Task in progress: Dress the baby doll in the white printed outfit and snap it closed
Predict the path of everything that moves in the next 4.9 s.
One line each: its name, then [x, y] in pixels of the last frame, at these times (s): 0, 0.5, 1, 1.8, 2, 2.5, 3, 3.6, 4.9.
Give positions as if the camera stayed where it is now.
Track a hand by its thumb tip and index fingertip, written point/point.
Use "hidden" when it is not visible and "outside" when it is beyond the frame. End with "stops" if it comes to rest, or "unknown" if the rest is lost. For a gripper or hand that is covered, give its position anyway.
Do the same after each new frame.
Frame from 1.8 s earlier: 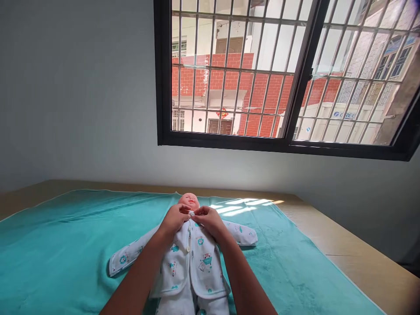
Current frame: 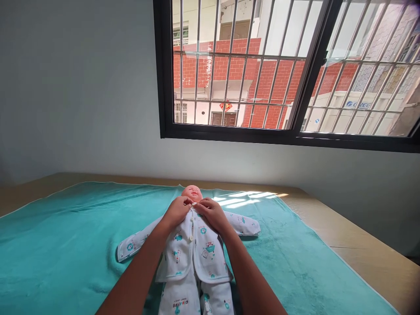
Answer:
white printed baby jacket: [194, 242] [194, 240] [193, 242] [194, 241] [194, 242] [196, 240] [194, 244] [195, 241] [195, 233]
left hand: [192, 206]/[195, 207] [190, 222]/[188, 225] [195, 220]/[191, 224] [194, 212]/[190, 218] [196, 214]/[192, 219] [197, 216]/[195, 220] [199, 218]/[196, 222] [195, 220]/[192, 218] [193, 245]/[193, 249]
right hand: [196, 204]/[194, 208] [194, 225]/[198, 227] [190, 226]/[195, 226] [195, 225]/[198, 226] [196, 222]/[199, 229] [197, 215]/[200, 222] [199, 218]/[201, 227] [197, 221]/[200, 227] [200, 258]/[198, 257]

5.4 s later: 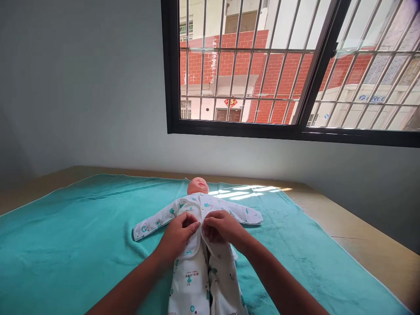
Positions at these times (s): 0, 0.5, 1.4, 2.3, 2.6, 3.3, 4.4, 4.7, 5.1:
left hand: [201, 223]/[198, 227] [200, 222]/[195, 228] [203, 225]/[200, 229] [198, 225]/[197, 222] [196, 233]/[201, 231] [174, 263]/[177, 267] [136, 210]/[133, 210] [131, 203]/[132, 204] [151, 216]/[147, 215]
right hand: [205, 224]/[205, 232] [204, 237]/[205, 237] [204, 229]/[203, 236] [201, 229]/[204, 231] [206, 232]/[205, 231] [224, 263]/[219, 266] [257, 211]/[255, 212] [261, 209]/[260, 209] [257, 213]/[255, 208]

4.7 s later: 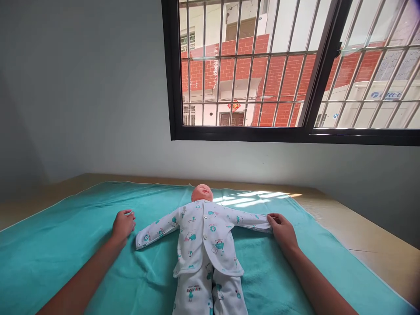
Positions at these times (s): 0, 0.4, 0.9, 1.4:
left hand: [135, 210]/[135, 211] [154, 223]/[151, 222] [144, 214]/[139, 213] [169, 227]/[171, 213]
right hand: [268, 216]/[267, 216] [263, 220]/[262, 215] [265, 221]/[262, 209] [246, 222]/[243, 211]

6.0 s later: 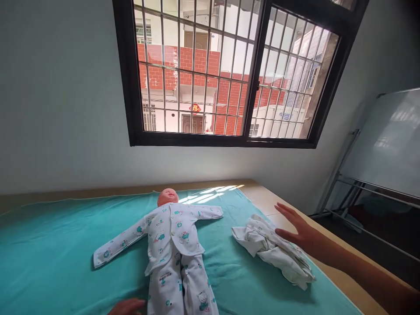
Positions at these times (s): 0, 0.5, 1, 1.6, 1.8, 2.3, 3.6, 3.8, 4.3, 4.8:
white printed baby jacket: [172, 231] [172, 228] [172, 228] [171, 222] [172, 223] [170, 231] stops
right hand: [276, 232]/[273, 211] [171, 208]/[176, 206] [173, 209]/[171, 212] [175, 207]/[172, 209] [174, 206]/[172, 208] [172, 204]/[174, 207] [178, 203]/[178, 204] [184, 209]/[179, 204] [175, 224]/[174, 226] [178, 224]/[178, 228]

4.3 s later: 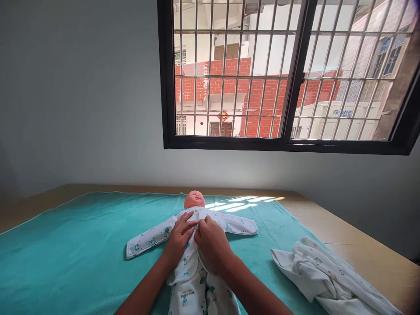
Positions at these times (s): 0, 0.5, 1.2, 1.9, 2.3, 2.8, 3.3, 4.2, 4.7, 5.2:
baby doll in printed pants: [198, 253] [198, 253] [198, 253] [198, 253] [198, 253] [198, 253] [198, 253] [192, 247] [197, 245] [201, 243]
white printed baby jacket: [196, 238] [198, 239] [199, 239] [200, 237] [199, 236] [199, 234] [199, 233] [174, 245] [166, 251] [168, 254]
left hand: [192, 228]/[198, 223] [195, 230]/[200, 224] [194, 232]/[200, 230] [194, 256]/[201, 244] [196, 257]/[204, 243] [194, 255]/[204, 244] [190, 243]/[188, 249] [172, 220]/[169, 222] [163, 216]/[164, 219] [162, 222]/[163, 222]
right hand: [201, 231]/[199, 233] [203, 231]/[203, 235] [206, 225]/[205, 229] [204, 259]/[201, 259] [207, 251]/[205, 260] [208, 242]/[206, 251] [225, 232]/[229, 238] [177, 224]/[178, 220] unknown

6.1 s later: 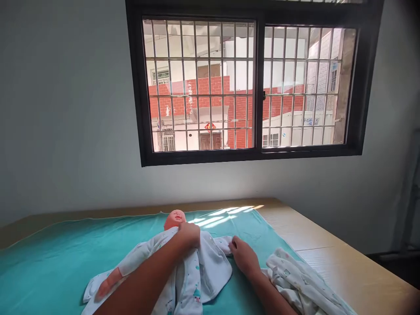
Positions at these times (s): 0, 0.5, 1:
baby doll in printed pants: [180, 273] [170, 274] [150, 281]
white printed baby jacket: [203, 263] [199, 267] [184, 269]
left hand: [197, 244]/[196, 240] [186, 241]/[189, 237] [173, 229]/[176, 223]
right hand: [230, 242]/[232, 250] [242, 235]/[240, 242] [242, 238]/[240, 244]

